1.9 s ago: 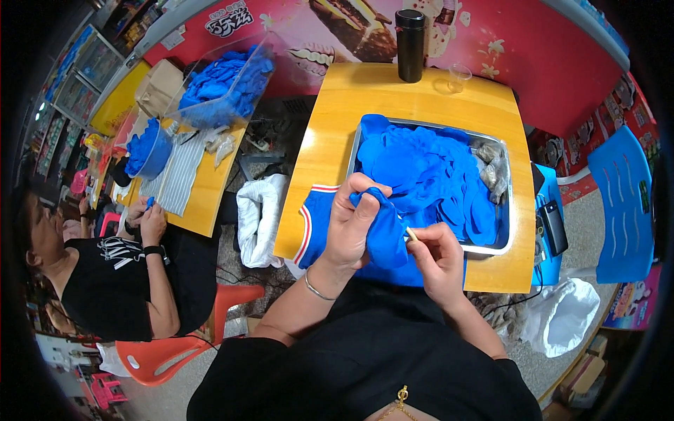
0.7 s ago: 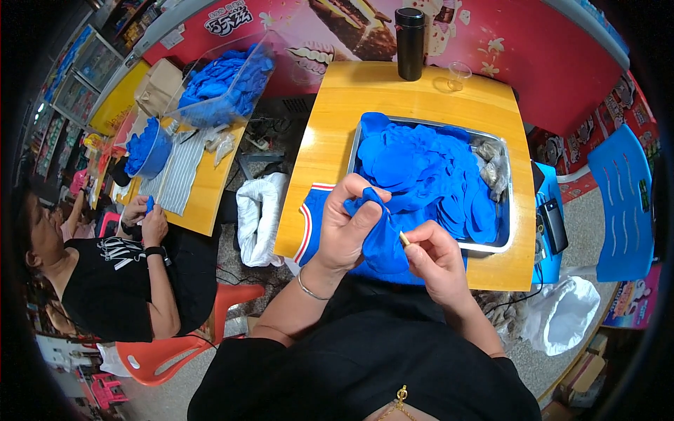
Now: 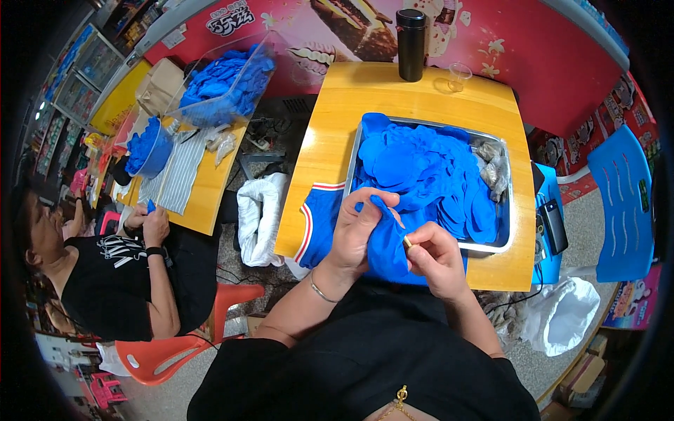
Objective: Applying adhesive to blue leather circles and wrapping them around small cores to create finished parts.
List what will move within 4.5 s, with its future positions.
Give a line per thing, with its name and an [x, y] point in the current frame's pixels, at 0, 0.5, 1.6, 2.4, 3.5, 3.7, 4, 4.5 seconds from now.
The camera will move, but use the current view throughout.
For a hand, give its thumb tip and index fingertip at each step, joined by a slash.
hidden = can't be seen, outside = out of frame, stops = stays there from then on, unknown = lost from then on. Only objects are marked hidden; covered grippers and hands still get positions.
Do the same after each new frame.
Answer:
blue leather piece: [386, 244] [390, 224] [391, 243] [396, 234] [394, 238] [392, 216] [394, 227] [397, 224]
thin wooden stick: [408, 242] [415, 227] hidden hidden [422, 235] [426, 235] [427, 233] [422, 239]
left hand: [368, 205]/[391, 199] [376, 195]/[386, 158] [375, 205]/[389, 207] [388, 208]/[394, 191] [408, 215]/[404, 209] [412, 208]/[407, 199] [402, 212]/[409, 203] [417, 222]/[413, 213]
right hand: [413, 246]/[408, 238] [420, 233]/[416, 226] [409, 251]/[402, 242] [418, 236]/[414, 227] [423, 239]/[422, 231] [424, 239]/[424, 230] [430, 238]/[428, 229] [426, 245]/[424, 236]

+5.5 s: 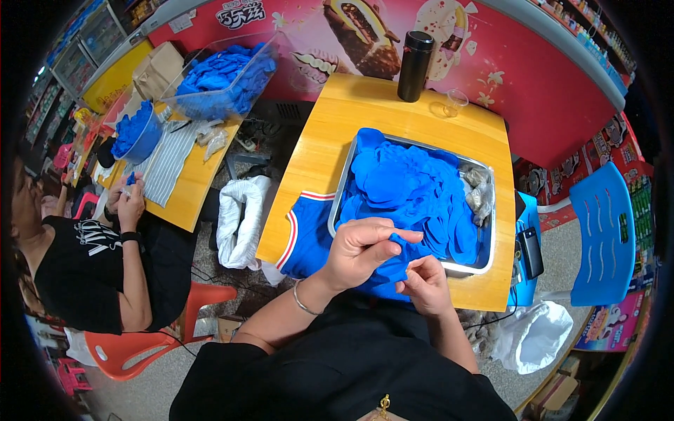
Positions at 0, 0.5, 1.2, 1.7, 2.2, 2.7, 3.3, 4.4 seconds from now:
blue leather piece: [394, 263] [393, 261] [387, 269] [393, 274] [419, 250] [419, 243] [418, 236] [421, 243]
thin wooden stick: [409, 273] [407, 261] [405, 292] [403, 316] hidden hidden hidden hidden
left hand: [405, 249]/[416, 233] [402, 247]/[412, 228] [409, 244]/[422, 225] [398, 232]/[417, 227] [405, 232]/[406, 219] [401, 234]/[399, 221] [400, 241]/[403, 217] [406, 243]/[412, 224]
right hand: [408, 271]/[405, 265] [405, 266]/[405, 259] [405, 256]/[407, 252] [409, 268]/[391, 270] [400, 264]/[401, 254] [405, 265]/[405, 254] [412, 258]/[415, 258] [408, 257]/[412, 255]

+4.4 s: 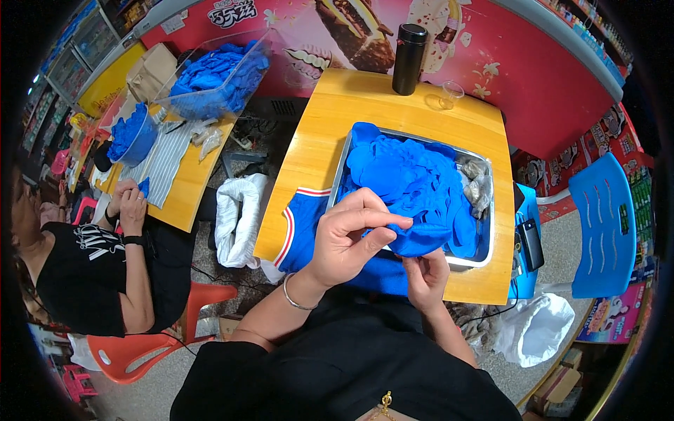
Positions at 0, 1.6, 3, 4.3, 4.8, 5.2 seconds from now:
blue leather piece: [417, 238] [404, 251] [383, 266] [379, 245] [344, 215] [346, 235]
thin wooden stick: hidden hidden hidden [394, 261] [399, 248] [443, 224]
left hand: [402, 238]/[408, 219] [406, 246]/[407, 238] [411, 256]/[423, 243] [387, 229]/[381, 216] [326, 177]/[334, 185] [343, 192]/[344, 213]
right hand: [405, 252]/[410, 249] [404, 265]/[404, 260] [394, 259]/[400, 251] [400, 267]/[392, 257] [417, 259]/[412, 248] [430, 228]/[423, 205]

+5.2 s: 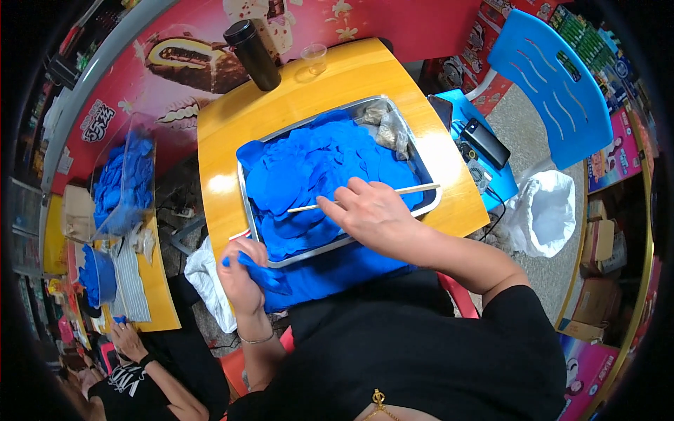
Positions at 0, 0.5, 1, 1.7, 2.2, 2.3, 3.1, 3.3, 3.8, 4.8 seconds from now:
blue leather piece: [265, 277] [410, 286] [307, 249] [320, 245] hidden hidden hidden hidden hidden hidden
thin wooden stick: [363, 199] [329, 236] [386, 242] [369, 253] stops
small plastic bag of adhesive: [392, 135] [392, 135] [392, 135] [392, 135] [395, 138] [386, 152] [335, 213] [323, 223] [326, 228] [331, 213]
left hand: [236, 246]/[253, 258] [414, 282]/[403, 266] [283, 216]/[304, 218] [300, 215]/[307, 201] [306, 207]/[278, 179] [328, 217]/[296, 176] [341, 232]/[327, 209] [331, 235]/[305, 210] [328, 234]/[311, 207] [344, 247]/[321, 200]
right hand: [350, 213]/[329, 196] [330, 250]/[316, 235] [378, 254]/[362, 243] [360, 178]/[362, 179] [399, 135]/[395, 129] [388, 134]/[384, 130] [329, 215]/[328, 194] [340, 219]/[331, 207] [342, 210]/[328, 196] [313, 179]/[322, 170]

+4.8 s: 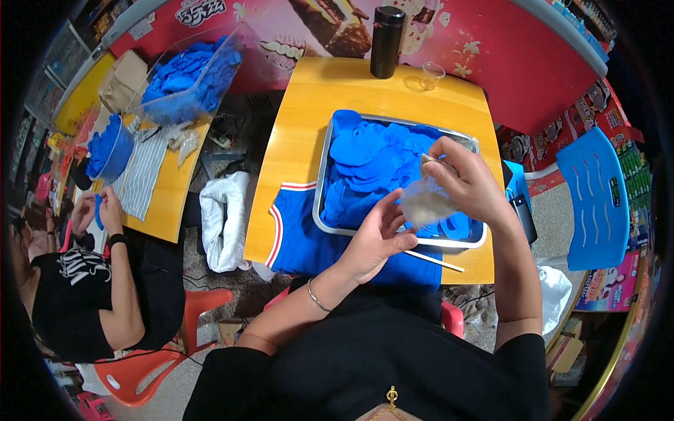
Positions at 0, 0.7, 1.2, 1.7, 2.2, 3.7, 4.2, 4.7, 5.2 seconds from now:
blue leather piece: hidden hidden hidden hidden hidden hidden [364, 226] [357, 245] [341, 254]
small plastic bag of adhesive: [425, 204] [414, 227] [413, 223] [422, 240] [409, 247] [405, 250] [403, 255] [381, 263] [375, 272]
left hand: [418, 238]/[407, 190] [393, 199]/[401, 201] [403, 213]/[410, 206] [414, 235]/[422, 228] [407, 229]/[415, 225] [368, 219]/[358, 210] [368, 212]/[369, 207] [356, 228]/[380, 229] [337, 240]/[346, 229]
right hand: [429, 169]/[436, 166] [427, 207]/[426, 202] [438, 200]/[434, 195] [444, 212]/[440, 195] [429, 226]/[428, 208] [409, 266]/[413, 255] [419, 268]/[417, 254] [393, 275]/[389, 260] [381, 283]/[378, 270]

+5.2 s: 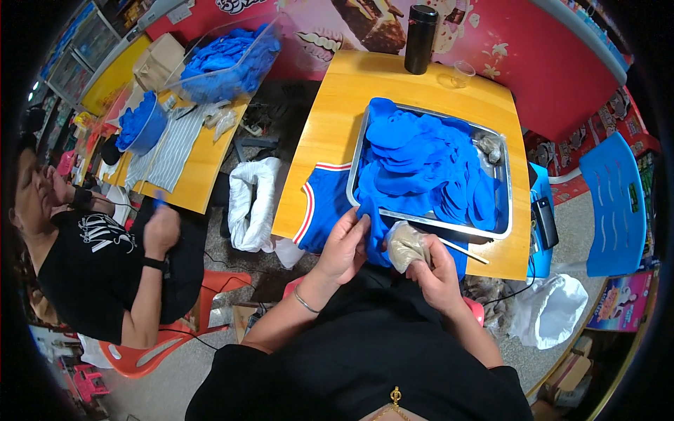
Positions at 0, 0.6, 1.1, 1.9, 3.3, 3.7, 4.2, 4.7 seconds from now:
blue leather piece: [372, 229] [367, 230] [371, 232] [381, 219] [379, 247] [385, 243] [388, 233] [384, 229]
small plastic bag of adhesive: [405, 246] [383, 272] [379, 268] [391, 249] [395, 258] [400, 251] [404, 246] [411, 243]
left hand: [370, 215]/[379, 206] [367, 210]/[378, 210] [371, 213]/[385, 211] [383, 217]/[381, 203] [380, 244]/[373, 241] [381, 242]/[376, 233] [391, 243]/[384, 238] [392, 249]/[386, 241]
right hand: [410, 259]/[408, 247] [394, 275]/[389, 269] [386, 274]/[384, 268] [390, 256]/[390, 236] [399, 249]/[397, 243] [402, 242]/[402, 239] [404, 235]/[405, 235] [401, 241]/[403, 238]

